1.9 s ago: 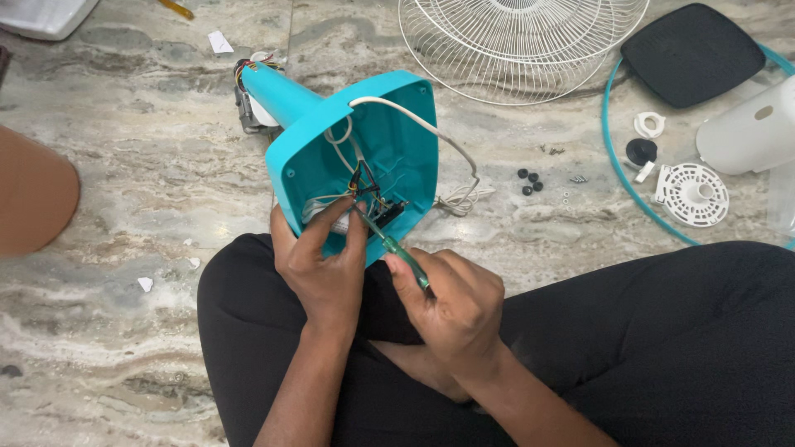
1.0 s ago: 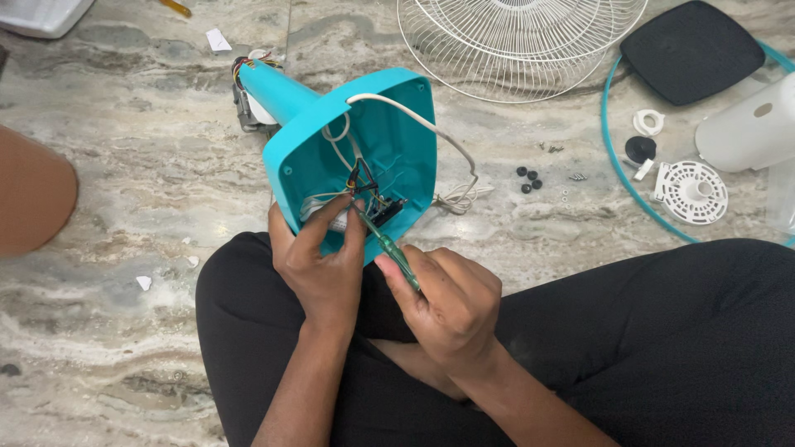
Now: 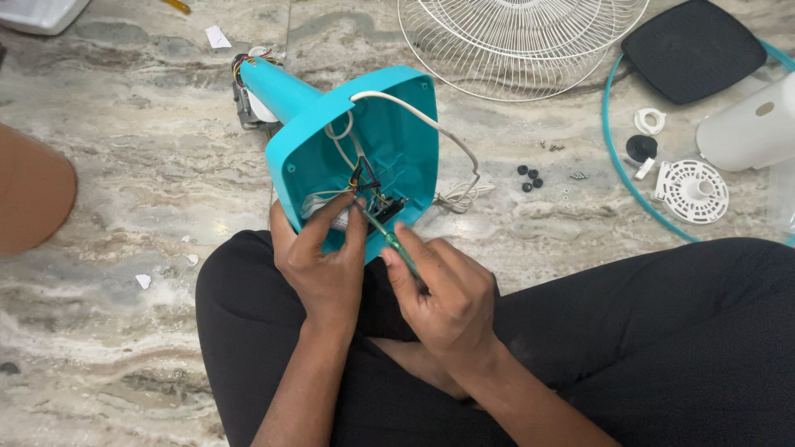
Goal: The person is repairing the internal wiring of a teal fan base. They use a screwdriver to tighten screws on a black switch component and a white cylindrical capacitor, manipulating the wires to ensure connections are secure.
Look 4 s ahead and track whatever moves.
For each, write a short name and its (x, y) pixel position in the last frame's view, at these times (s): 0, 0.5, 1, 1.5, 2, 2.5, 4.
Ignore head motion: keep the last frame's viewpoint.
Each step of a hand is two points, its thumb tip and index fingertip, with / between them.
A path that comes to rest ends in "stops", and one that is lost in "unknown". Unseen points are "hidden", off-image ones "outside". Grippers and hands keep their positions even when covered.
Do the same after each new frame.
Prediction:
right hand: (384, 254)/(398, 227) (381, 263)/(392, 235) (376, 262)/(390, 238) (382, 262)/(395, 236) (386, 255)/(387, 234) (388, 252)/(387, 232) (387, 258)/(400, 245)

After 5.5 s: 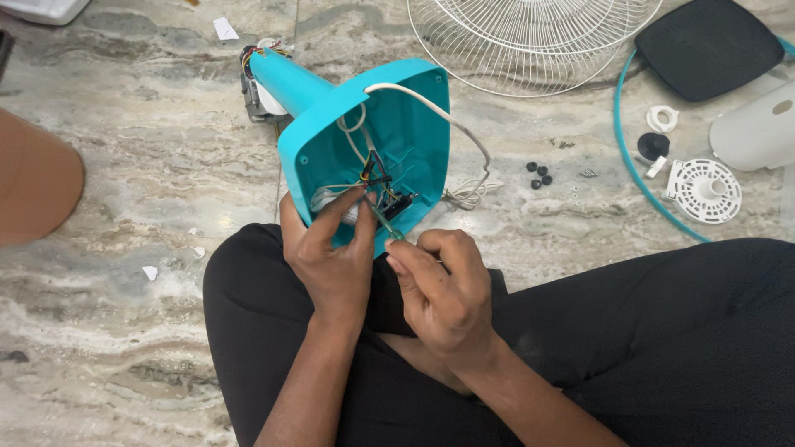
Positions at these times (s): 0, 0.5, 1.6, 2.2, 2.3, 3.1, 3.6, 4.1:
green screwdriver: (397, 236) (398, 236) (400, 239) (424, 232) (420, 221) (398, 205) stops
left hand: (371, 200)/(362, 186) (373, 201)/(362, 188) (373, 199)/(363, 189) (375, 201)/(360, 189) (374, 202)/(359, 188) (377, 208)/(362, 187) (387, 210)/(364, 188) (384, 211)/(364, 187)
right hand: (385, 257)/(393, 243) (387, 255)/(395, 243) (404, 254)/(407, 247) (389, 237)/(403, 226) (382, 223)/(394, 212) (370, 203)/(378, 204) stops

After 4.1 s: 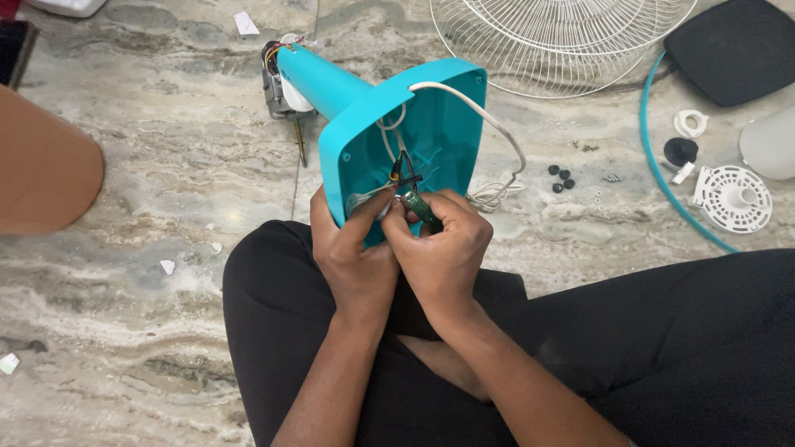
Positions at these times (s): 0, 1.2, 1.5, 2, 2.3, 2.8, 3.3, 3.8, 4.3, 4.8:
teal fan base with motor: (400, 147) (398, 144) (395, 144) (393, 141) (387, 136) (383, 129) stops
green screwdriver: (420, 209) (449, 213) (493, 216) (561, 195) (634, 154) (648, 154) (640, 159) (637, 164) (569, 170) (550, 181)
small silver screw: hidden (413, 212) (453, 217) (520, 196) hidden hidden hidden hidden hidden hidden
right hand: (398, 203)/(405, 209) (411, 215)/(411, 217) (453, 226)/(452, 227) (518, 201)/(520, 203) (596, 171)/(598, 168) (632, 175)/(649, 173) (623, 177)/(641, 185) (618, 184)/(634, 193) (562, 190)/(567, 189) (541, 202)/(553, 196)

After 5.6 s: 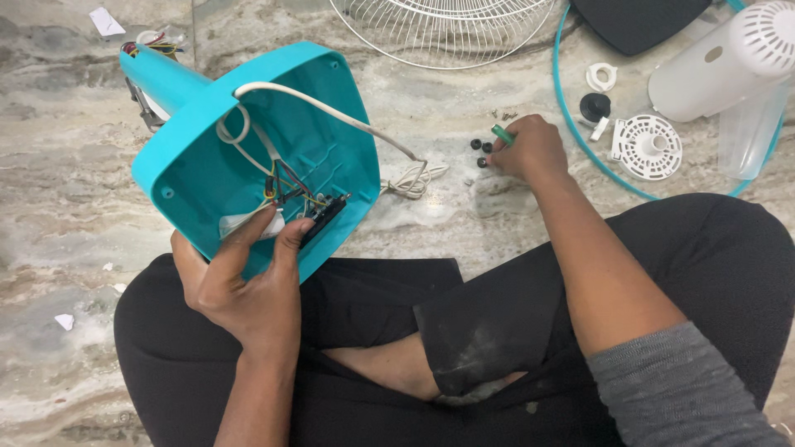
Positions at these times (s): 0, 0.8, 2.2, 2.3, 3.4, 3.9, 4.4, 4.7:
teal fan base with motor: (257, 149) (260, 149) (264, 151) (266, 153) (286, 163) (270, 160) stops
green screwdriver: (503, 135) (499, 127) (481, 124) (493, 108) (430, 237) (387, 256) (360, 263) (354, 284)
left hand: (313, 226)/(273, 214) (313, 223)/(275, 213) (313, 224)/(272, 205) (314, 225)/(272, 206) (313, 244)/(287, 215) (302, 250)/(266, 226) (283, 247)/(275, 222) (286, 257)/(272, 215)
right hand: (489, 163)/(501, 153) (488, 151)/(490, 124) (463, 130)/(481, 142) (466, 106)/(480, 124) (413, 232)/(406, 224) (385, 263)/(375, 250) (368, 280)/(356, 269) (355, 293)/(350, 291)

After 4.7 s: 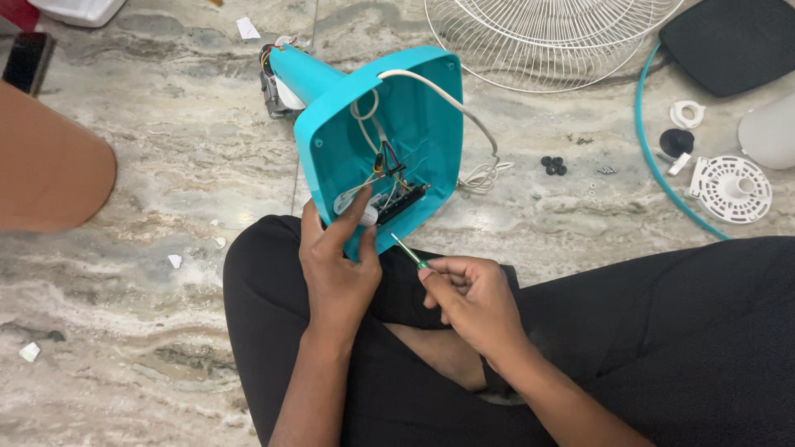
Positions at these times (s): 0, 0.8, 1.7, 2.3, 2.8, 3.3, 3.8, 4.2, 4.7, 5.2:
teal fan base with motor: (376, 140) (378, 139) (380, 141) (370, 138) (389, 143) (447, 156) (435, 167) (354, 149) (372, 178) (351, 173)
green screwdriver: (422, 264) (410, 263) (412, 266) (399, 257) (405, 255) (416, 248) (438, 247) (515, 187) (443, 230) (405, 240)
left hand: (371, 228)/(369, 186) (361, 227)/(370, 188) (365, 229)/(372, 188) (362, 234)/(369, 218) (356, 246)/(354, 252) (385, 233)/(351, 191) (374, 212)/(352, 188) (266, 186)/(253, 167) (267, 240)/(221, 215) (277, 242)/(280, 204)
right hand: (423, 272)/(416, 271) (414, 269)/(411, 292) (412, 276)/(414, 258) (407, 273)/(404, 255) (409, 266)/(408, 258) (416, 262)/(418, 240) (427, 251)/(434, 229) (514, 201)/(506, 202) (440, 240)/(444, 229) (399, 249)/(403, 232)

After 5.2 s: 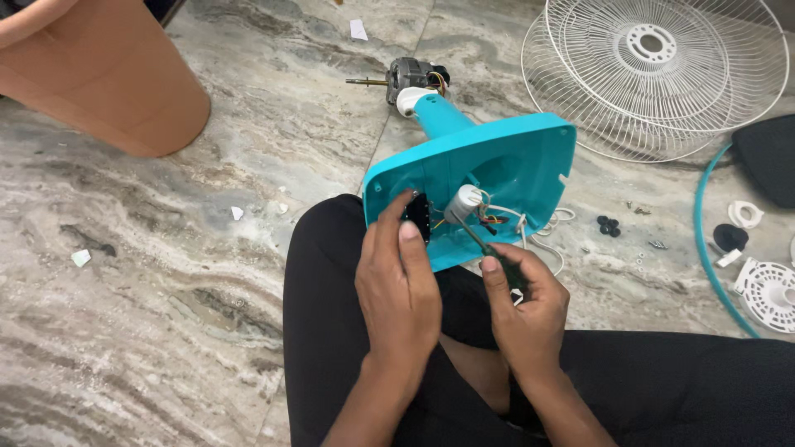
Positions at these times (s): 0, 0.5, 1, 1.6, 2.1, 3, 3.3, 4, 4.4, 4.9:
green screwdriver: (492, 253) (483, 250) (469, 250) (463, 246) (458, 250) (461, 242) (457, 241) (450, 246) (470, 256) (466, 249)
left hand: (407, 222)/(407, 191) (422, 223)/(413, 196) (423, 207)/(414, 192) (428, 213)/(415, 190) (430, 215)/(415, 190) (430, 215)/(415, 194) (431, 214)/(417, 194) (430, 217)/(418, 189) (438, 213)/(422, 191) (439, 216)/(422, 194)
right hand: (487, 260)/(490, 246) (476, 254)/(482, 238) (459, 248)/(468, 237) (455, 245)/(465, 234) (447, 249)/(461, 231) (446, 234)/(463, 234) (439, 237)/(461, 235) (450, 259)/(437, 258) (457, 252)/(472, 230) (453, 251)/(465, 228)

